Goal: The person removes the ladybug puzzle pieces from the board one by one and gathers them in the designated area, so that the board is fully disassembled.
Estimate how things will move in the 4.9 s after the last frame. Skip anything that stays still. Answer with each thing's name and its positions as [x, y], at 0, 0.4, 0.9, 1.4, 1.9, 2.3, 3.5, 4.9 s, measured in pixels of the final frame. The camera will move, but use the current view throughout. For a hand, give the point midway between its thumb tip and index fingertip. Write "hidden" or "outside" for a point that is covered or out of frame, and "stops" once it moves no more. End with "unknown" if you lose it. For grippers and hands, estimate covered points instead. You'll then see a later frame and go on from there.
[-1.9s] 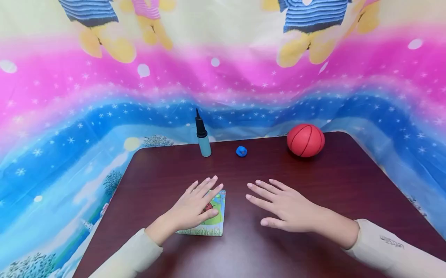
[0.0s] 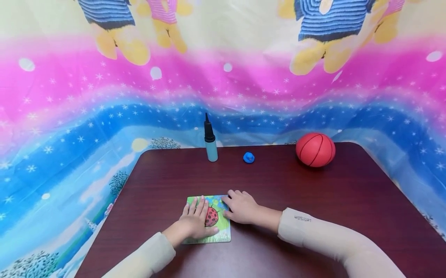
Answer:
blue and green corner puzzle piece: [221, 203] [221, 203] [221, 203] [221, 203] [221, 203] [221, 203] [222, 202] [260, 192]
right hand: [225, 207] [227, 205] [226, 205] [226, 202] [227, 202] [226, 202] [228, 204] [265, 188]

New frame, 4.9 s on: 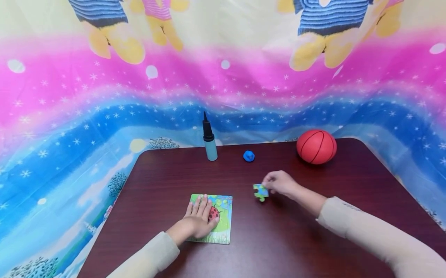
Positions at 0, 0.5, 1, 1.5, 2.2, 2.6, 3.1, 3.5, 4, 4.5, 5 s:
blue and green corner puzzle piece: [261, 192] [306, 196] [310, 196] stops
right hand: [266, 187] [312, 191] [317, 191] [319, 188] [241, 198] [219, 211] [219, 209] [213, 199] [219, 194] [220, 193] [217, 201]

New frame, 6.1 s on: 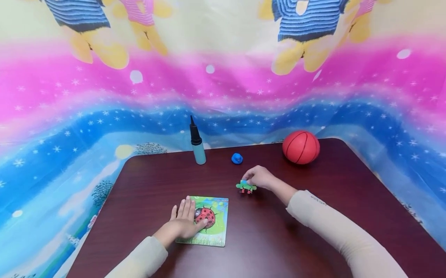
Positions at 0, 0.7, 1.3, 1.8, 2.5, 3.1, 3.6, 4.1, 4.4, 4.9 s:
ladybug puzzle board: [204, 221] [204, 221] [204, 221] [204, 221] [203, 220] [202, 220] [193, 221] stops
blue, green and red edge puzzle piece: [246, 187] [265, 188] [268, 194] stops
green corner puzzle piece: hidden hidden hidden hidden [193, 202] [193, 202] [181, 205] [184, 208] [184, 208] [212, 187]
left hand: [203, 210] [202, 211] [202, 210] [202, 210] [197, 213] [194, 212] [184, 215] [184, 215] unknown
right hand: [247, 183] [268, 185] [270, 190] [265, 191] [198, 217] [198, 213] [179, 206] [185, 202] [186, 204] [216, 182]

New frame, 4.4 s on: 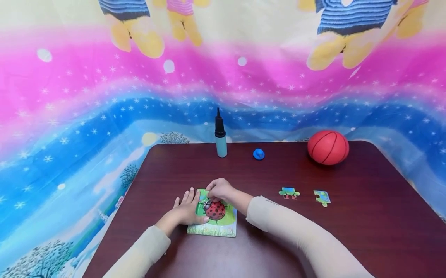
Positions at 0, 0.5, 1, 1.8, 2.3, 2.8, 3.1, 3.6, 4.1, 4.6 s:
green corner puzzle piece: [206, 198] [234, 180] [250, 189] stops
red and light green edge puzzle piece: [227, 212] [227, 212] [227, 212] [227, 212] [227, 212] [227, 212] [227, 212] [225, 211] [222, 209] [227, 201]
right hand: [208, 195] [238, 176] [253, 185] [254, 183] [223, 216] [231, 220] [232, 220] [235, 213] [235, 210] [237, 203]

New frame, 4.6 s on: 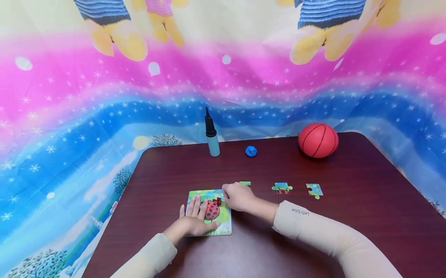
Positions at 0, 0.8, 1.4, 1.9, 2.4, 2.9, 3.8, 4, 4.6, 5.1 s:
red and light green edge puzzle piece: [222, 200] [280, 205] [321, 209] [316, 209] [318, 209] stops

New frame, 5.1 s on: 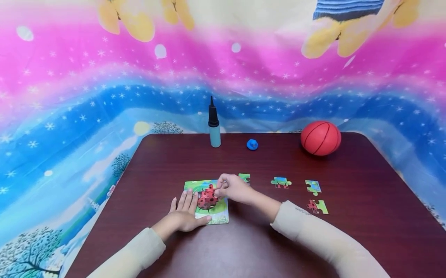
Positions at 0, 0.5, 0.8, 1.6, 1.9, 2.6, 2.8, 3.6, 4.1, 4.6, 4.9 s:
red black-spotted puzzle piece: [208, 195] [264, 200] [279, 197] [283, 201] stops
right hand: [219, 193] [269, 197] [286, 195] [289, 199] [281, 211] [217, 204] [202, 207] [192, 208] [195, 207] [193, 200] [194, 204]

